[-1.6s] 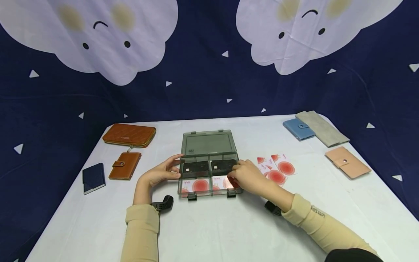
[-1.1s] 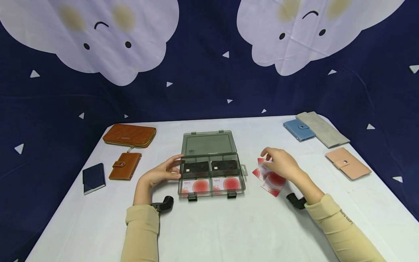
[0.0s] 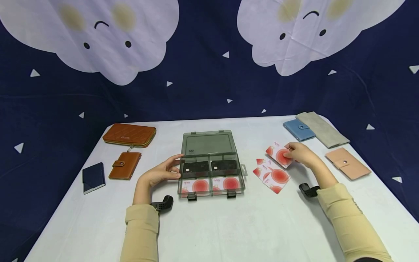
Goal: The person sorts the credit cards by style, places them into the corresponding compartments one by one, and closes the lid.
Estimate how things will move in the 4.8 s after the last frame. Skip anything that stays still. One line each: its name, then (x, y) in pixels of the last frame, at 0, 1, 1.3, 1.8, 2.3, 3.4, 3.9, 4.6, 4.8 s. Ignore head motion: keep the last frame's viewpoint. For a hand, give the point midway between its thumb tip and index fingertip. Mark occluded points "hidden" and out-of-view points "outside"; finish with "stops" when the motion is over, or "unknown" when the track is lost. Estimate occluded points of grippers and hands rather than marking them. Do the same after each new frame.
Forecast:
red and white card: (280, 155) (210, 172) (200, 183) (195, 186) stops
red and white card: (275, 173) (275, 173) (275, 173) (275, 173) (275, 173) (271, 169) (267, 159) (228, 174) (226, 182)
right hand: (284, 154) (220, 170) (209, 179) (205, 182) (224, 170) (276, 171) (270, 150) (234, 167) (232, 175)

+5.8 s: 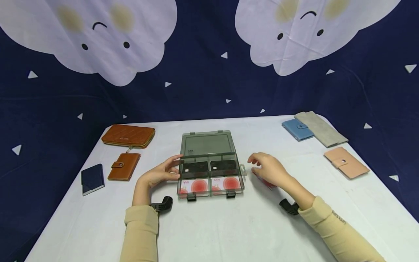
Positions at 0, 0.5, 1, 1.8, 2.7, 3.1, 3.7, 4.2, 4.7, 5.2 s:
red and white card: (268, 183) (265, 175) (264, 166) (239, 152) (201, 184) (195, 186) stops
right hand: (251, 167) (270, 176) (270, 170) (245, 152) (208, 179) (203, 184) (225, 165) (264, 165) (269, 168) (262, 148)

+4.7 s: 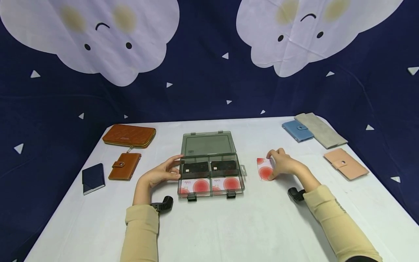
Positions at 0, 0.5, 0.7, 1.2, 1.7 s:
red and white card: (265, 169) (258, 159) (248, 156) (226, 167) (223, 183)
right hand: (269, 168) (262, 149) (255, 144) (223, 160) (216, 176)

